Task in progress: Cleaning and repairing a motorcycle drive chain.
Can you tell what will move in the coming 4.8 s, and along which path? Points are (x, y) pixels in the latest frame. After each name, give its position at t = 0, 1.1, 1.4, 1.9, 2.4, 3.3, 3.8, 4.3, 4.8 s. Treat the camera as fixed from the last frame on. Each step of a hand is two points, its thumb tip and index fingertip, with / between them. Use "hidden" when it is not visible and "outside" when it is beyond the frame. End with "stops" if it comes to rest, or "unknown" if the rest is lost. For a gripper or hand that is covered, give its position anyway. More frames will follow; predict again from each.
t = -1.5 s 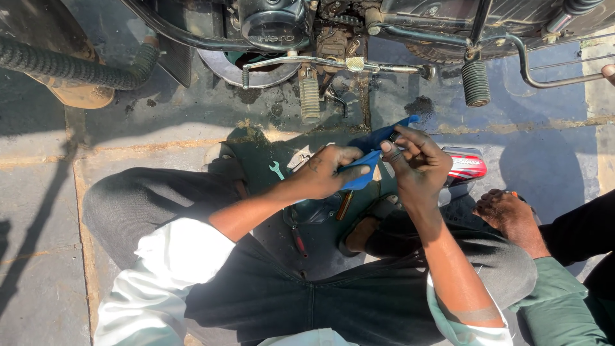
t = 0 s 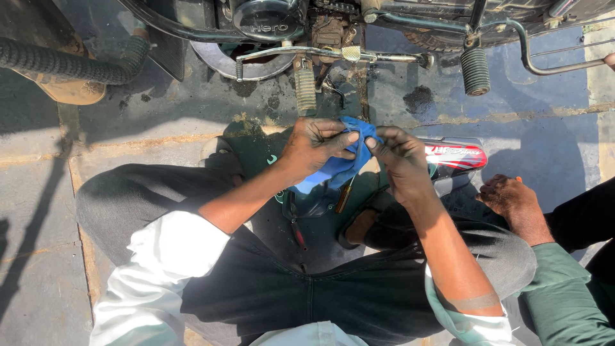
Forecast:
blue cleaning cloth: (344, 157) (353, 147) (355, 148) (352, 152) (351, 158) (351, 150) (356, 141) (338, 147) (343, 159)
small black ring seal: hidden (360, 136) hidden hidden hidden (361, 141) (356, 137) (379, 134) (377, 139)
left hand: (353, 137)/(359, 131) (354, 146)/(361, 134) (349, 146)/(354, 147) (349, 148)/(355, 143) (347, 145)/(354, 142) (349, 143)/(357, 134) (346, 139)/(357, 137) (349, 134)/(350, 126) (362, 147)/(368, 129)
right hand: (371, 146)/(371, 135) (372, 140)/(370, 128) (363, 150)/(367, 135) (367, 144)/(364, 132) (364, 146)/(362, 130) (367, 145)/(367, 136) (369, 143)/(385, 127) (376, 148)/(383, 127) (370, 152)/(379, 134)

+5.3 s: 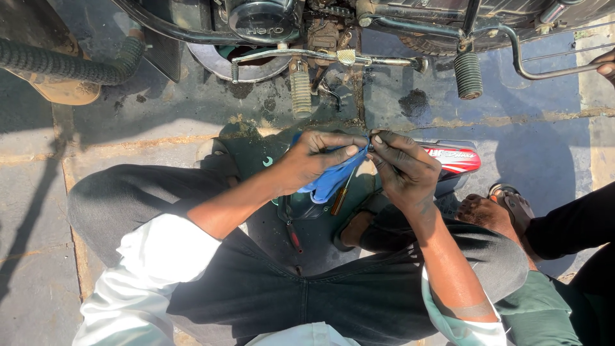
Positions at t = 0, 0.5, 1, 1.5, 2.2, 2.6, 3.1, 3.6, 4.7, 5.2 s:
blue cleaning cloth: (334, 176) (335, 161) (338, 168) (340, 170) (331, 163) (339, 167) (335, 159) (332, 178) (338, 164) (334, 128)
small black ring seal: (371, 146) (370, 151) (368, 142) (369, 147) (369, 155) (372, 142) (360, 153) (352, 156) (372, 148) (362, 152)
left hand: (355, 153)/(366, 144) (357, 162)/(367, 153) (351, 141)/(358, 128) (350, 145)/(355, 141) (342, 132)/(344, 125) (355, 150)/(359, 139) (354, 158)/(353, 150) (347, 161)/(350, 144) (343, 149)/(355, 122) (333, 127)/(342, 104)
right hand: (370, 154)/(374, 140) (376, 148)/(365, 158) (367, 155)/(376, 136) (353, 160)/(356, 146) (375, 165)/(372, 143) (373, 155)/(380, 138) (361, 168)/(363, 146) (356, 170)/(359, 149) (371, 158)/(374, 140) (351, 158)/(355, 151)

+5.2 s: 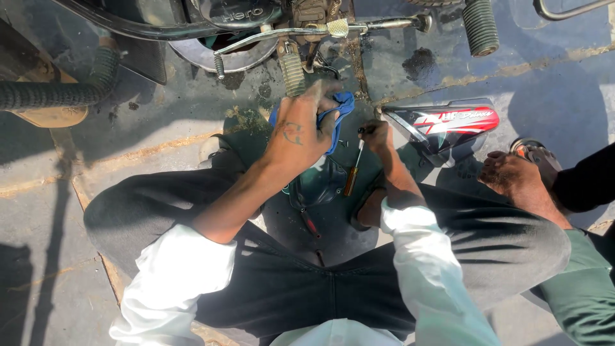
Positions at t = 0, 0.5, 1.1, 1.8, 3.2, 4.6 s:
blue cleaning cloth: (334, 113) (333, 121) (340, 111) (304, 93) (273, 73) (297, 45)
small black ring seal: (368, 129) (364, 132) (359, 140) (345, 159) stops
amber-handled screwdriver: (355, 169) (355, 169) (355, 169) (363, 166) (392, 131) (321, 13)
left hand: (333, 113)/(340, 86) (332, 109)/(340, 86) (333, 98)/(320, 70) (299, 63)/(309, 51) (272, 8)/outside (308, 16)/outside
right hand: (357, 136)/(360, 128) (363, 135)/(362, 129) (353, 79)/(353, 64) (351, 171)/(365, 179) (396, 129)/(388, 132) (330, 57)/(331, 25)

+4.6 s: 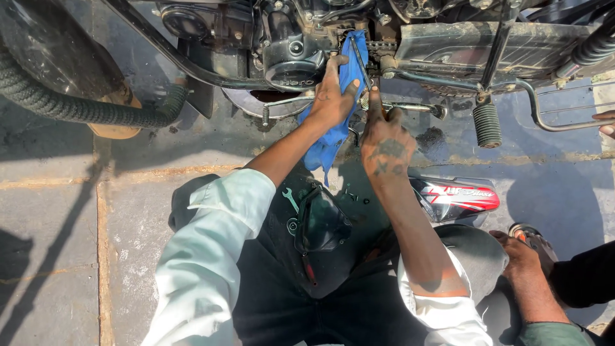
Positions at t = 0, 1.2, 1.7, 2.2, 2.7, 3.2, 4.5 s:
blue cleaning cloth: (341, 101) (349, 114) (344, 115) (350, 116) (343, 109) stops
amber-handled screwdriver: (368, 82) (372, 94) (371, 89) (371, 79) (364, 93) (375, 88) (366, 88)
left hand: (356, 81)/(344, 56) (365, 70)/(360, 72) (365, 57)/(347, 53) (362, 67)/(350, 57) (364, 69)/(349, 52) (350, 62)/(338, 46) (350, 61)/(341, 51)
right hand: (369, 116)/(373, 91) (380, 96)/(369, 108) (376, 91)/(371, 96) (371, 109)/(379, 79) (371, 95)/(383, 83) (374, 105)/(386, 86) (363, 107)/(376, 83)

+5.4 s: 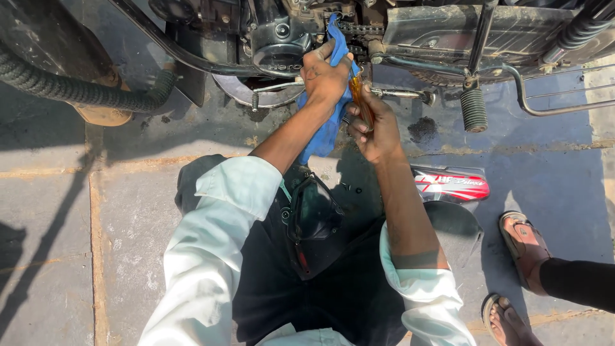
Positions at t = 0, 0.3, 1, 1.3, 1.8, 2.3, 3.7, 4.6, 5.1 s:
blue cleaning cloth: (333, 106) (329, 110) (331, 102) (332, 103) (334, 103) (334, 102) (333, 106) (335, 106) (343, 73)
amber-handled screwdriver: (354, 83) (351, 86) (356, 79) (355, 82) (356, 79) (357, 85) (352, 86) (355, 87) (371, 95)
left hand: (348, 56)/(330, 41) (349, 59)/(334, 49) (346, 47)/(343, 54) (349, 54)/(334, 49) (344, 49)/(332, 46) (337, 44)/(325, 42) (339, 47)/(323, 43) (346, 51)/(338, 51) (359, 55)/(354, 50)
right hand: (363, 90)/(354, 95) (345, 105)/(351, 80) (362, 85)/(375, 59) (355, 101)/(360, 81) (350, 95)/(356, 75) (353, 100)/(356, 81) (365, 87)/(349, 96) (351, 99)/(362, 80) (366, 108)/(377, 83)

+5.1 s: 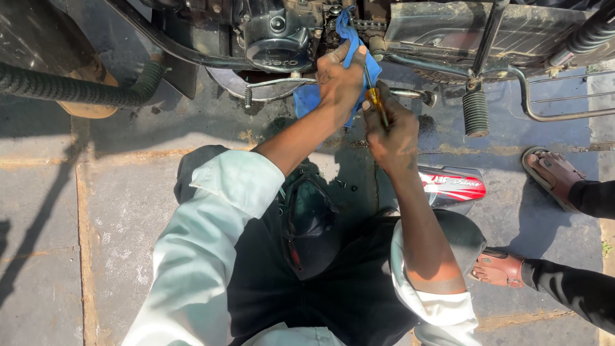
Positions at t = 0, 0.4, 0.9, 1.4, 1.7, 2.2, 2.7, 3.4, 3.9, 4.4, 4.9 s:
blue cleaning cloth: (344, 67) (331, 103) (328, 102) (337, 107) (331, 102) (327, 102) (319, 113) (323, 104) (327, 100) (328, 100) (324, 110)
amber-handled screwdriver: (373, 91) (350, 88) (346, 77) (360, 86) (352, 79) (346, 81) (344, 73) (341, 83) (344, 76) (346, 67) (345, 85)
left hand: (361, 49)/(356, 43) (348, 42)/(336, 34) (343, 47)/(340, 35) (349, 45)/(346, 48) (343, 34)/(356, 43) (347, 45)/(347, 52) (339, 44)/(341, 46) (346, 49)/(344, 47) (344, 50)/(347, 50) (346, 58)/(346, 60) (343, 46)/(336, 48)
right hand: (367, 104)/(379, 79) (362, 93)/(349, 100) (337, 110)/(347, 76) (354, 112)/(356, 77) (354, 111)/(354, 82) (339, 96)/(346, 83) (328, 102)/(339, 82) (339, 105)/(347, 82) (341, 100)/(356, 72) (339, 107)/(355, 72) (338, 86)/(341, 65)

